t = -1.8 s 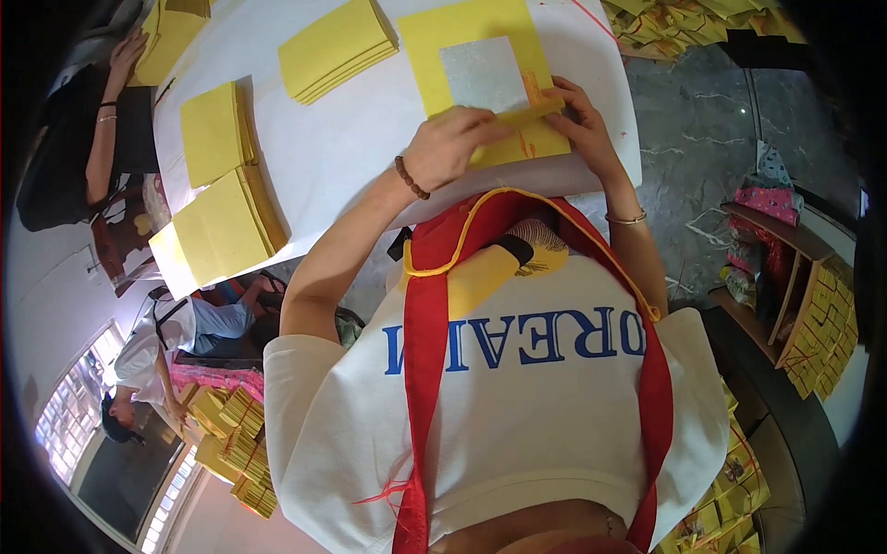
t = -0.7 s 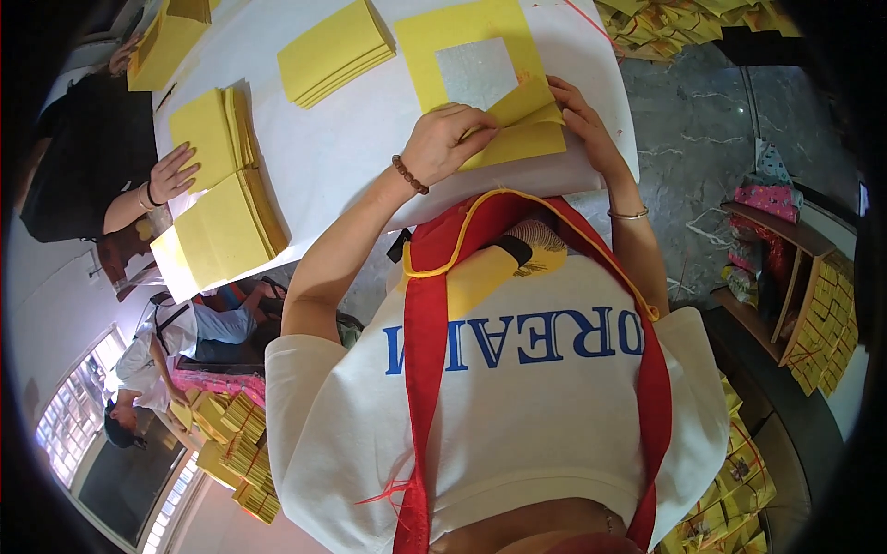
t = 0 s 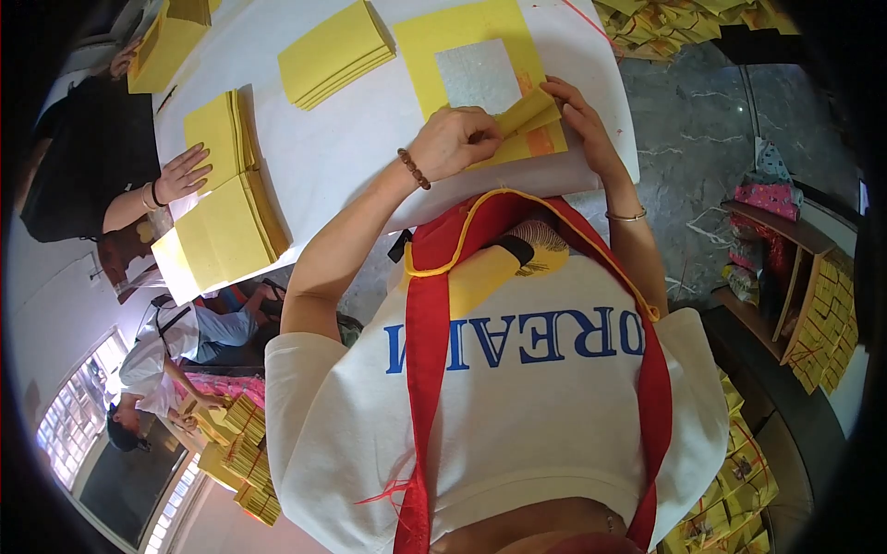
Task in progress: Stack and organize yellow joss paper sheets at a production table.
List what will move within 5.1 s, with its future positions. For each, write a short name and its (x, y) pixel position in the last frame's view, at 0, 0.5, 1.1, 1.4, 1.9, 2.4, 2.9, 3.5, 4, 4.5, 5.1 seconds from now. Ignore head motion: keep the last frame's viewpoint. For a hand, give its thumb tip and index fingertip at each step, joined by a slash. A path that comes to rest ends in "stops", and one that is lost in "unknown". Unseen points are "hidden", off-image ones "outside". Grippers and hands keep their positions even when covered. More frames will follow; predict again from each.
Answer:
yellow joss paper sheets with silver square: (475, 75) (476, 75) (479, 80) (485, 112) (485, 91) (482, 93) (481, 86) (485, 93) (479, 88) (319, 52) (330, 48)
left hand: (491, 143)/(493, 138) (490, 150)/(501, 138) (438, 120)/(453, 95) (440, 147)/(455, 129) (445, 121)/(438, 109) (439, 114)/(410, 82) (513, 114)/(506, 69) (493, 123)/(485, 77) (492, 130)/(503, 99) (327, 68)/(327, 43) (353, 75)/(347, 51)
right hand: (561, 109)/(542, 87) (531, 121)/(531, 96) (540, 116)/(536, 98) (552, 141)/(540, 124) (533, 106)/(531, 89) (528, 101)/(534, 76) (526, 98)/(531, 73) (492, 168)/(497, 116) (554, 99)/(553, 66) (559, 110)/(554, 93) (557, 111)/(551, 96)

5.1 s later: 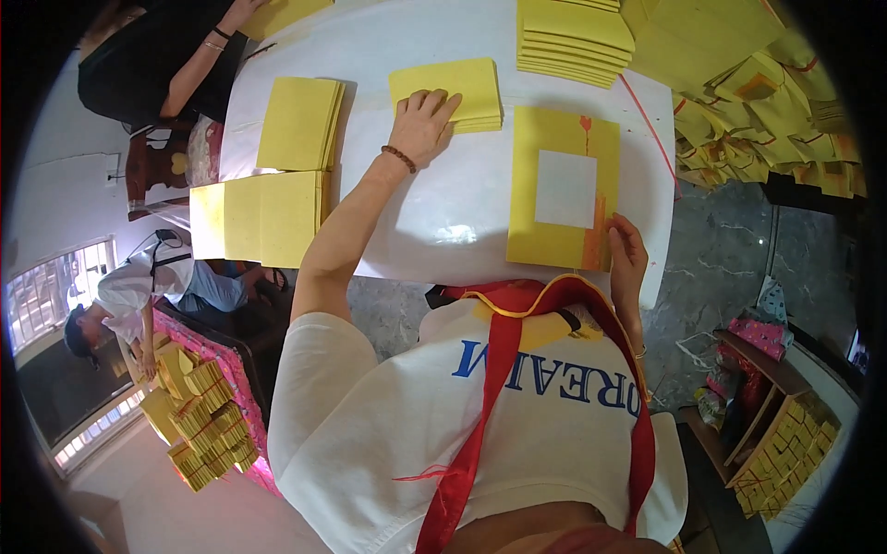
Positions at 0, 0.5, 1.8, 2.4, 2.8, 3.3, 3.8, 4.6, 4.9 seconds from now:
yellow joss paper sheets with silver square: (564, 187) (564, 187) (563, 178) (564, 179) (564, 180) (561, 216) (567, 184) stops
left hand: (453, 124)/(457, 99) (453, 119)/(453, 95) (549, 234)/(547, 228) (549, 231)/(545, 227) (528, 243)/(550, 221) (510, 238)/(530, 230) (528, 172)/(510, 178) (575, 235)/(595, 195) (569, 247)/(582, 203)
right hand: (613, 231)/(612, 215) (615, 227)/(615, 209) (617, 214)/(612, 201) (618, 217)/(613, 201) (604, 237)/(605, 222) (595, 258)/(593, 244) (598, 214)/(609, 190) (598, 203)/(610, 183) (569, 242)/(590, 206)

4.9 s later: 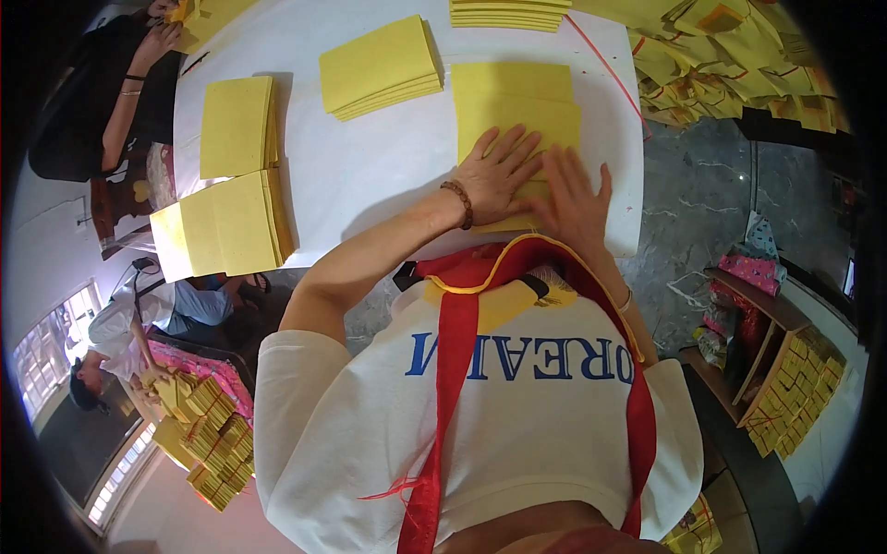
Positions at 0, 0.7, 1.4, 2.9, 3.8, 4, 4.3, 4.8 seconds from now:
yellow joss paper sheets with silver square: (520, 140) (516, 131) (377, 59) stops
left hand: (534, 202)/(542, 154) (520, 160)/(536, 133) (386, 88)/(394, 62) (509, 226)/(523, 200) (509, 186)/(507, 182) (508, 183)/(507, 181) (508, 191)/(514, 177) (462, 171)/(494, 153)
right hand: (534, 196)/(551, 155) (564, 208)/(564, 181) (563, 200)/(566, 179) (605, 170)/(579, 155) (604, 172)/(569, 165) (601, 171)/(572, 164) (569, 184)/(568, 170) (571, 188)/(574, 167)

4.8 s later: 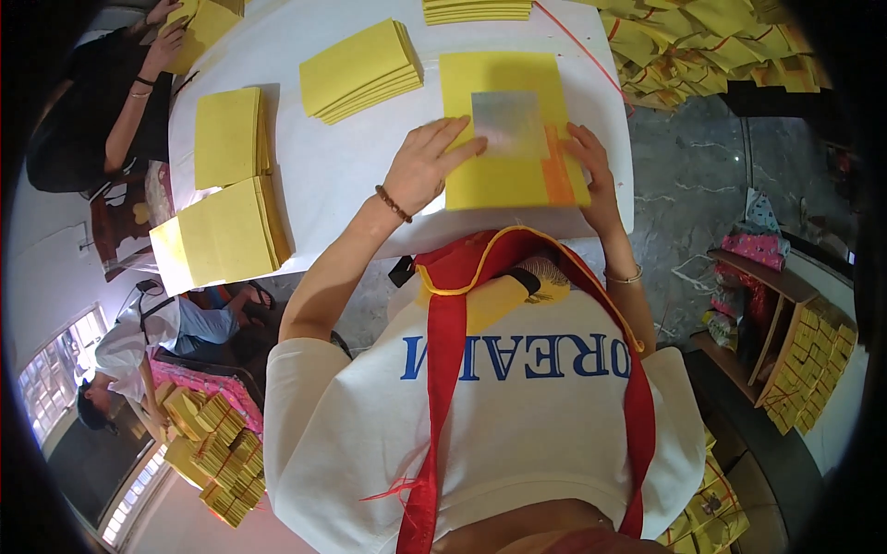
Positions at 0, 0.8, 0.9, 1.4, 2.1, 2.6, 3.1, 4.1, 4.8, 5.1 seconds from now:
yellow joss paper sheets with silver square: (509, 130) (511, 131) (510, 131) (508, 129) (507, 131) (508, 123) (360, 58) stops
left hand: (449, 161)/(478, 140) (472, 139)/(456, 132) (471, 138)/(454, 127) (517, 148)/(526, 113) (503, 157)/(508, 117) (505, 152)/(521, 130) (371, 84)/(375, 60) (369, 96)/(370, 57) (439, 137)/(446, 102) (497, 206)/(507, 172)
right hand: (560, 169)/(560, 148) (548, 153)/(557, 131) (547, 151)/(556, 129) (545, 149)/(553, 127) (518, 160)/(529, 124) (584, 127)/(580, 105) (586, 170)/(580, 157) (581, 158)/(574, 146) (561, 151)/(563, 133) (558, 149)/(554, 138)

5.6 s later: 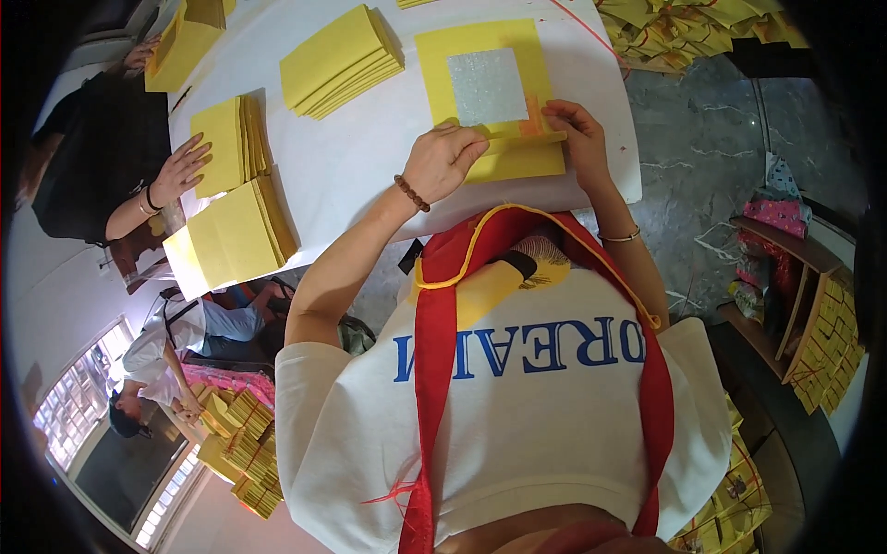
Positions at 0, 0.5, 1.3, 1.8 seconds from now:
yellow joss paper sheets with silver square: (486, 89) (487, 86) (489, 88) (495, 119)
left hand: (484, 147)/(478, 145) (480, 139)/(476, 140) (442, 151)/(458, 119) (450, 172)/(456, 157)
right hand: (551, 119)/(546, 104) (573, 127)/(548, 112) (548, 141)/(548, 122) (546, 163)/(544, 151)

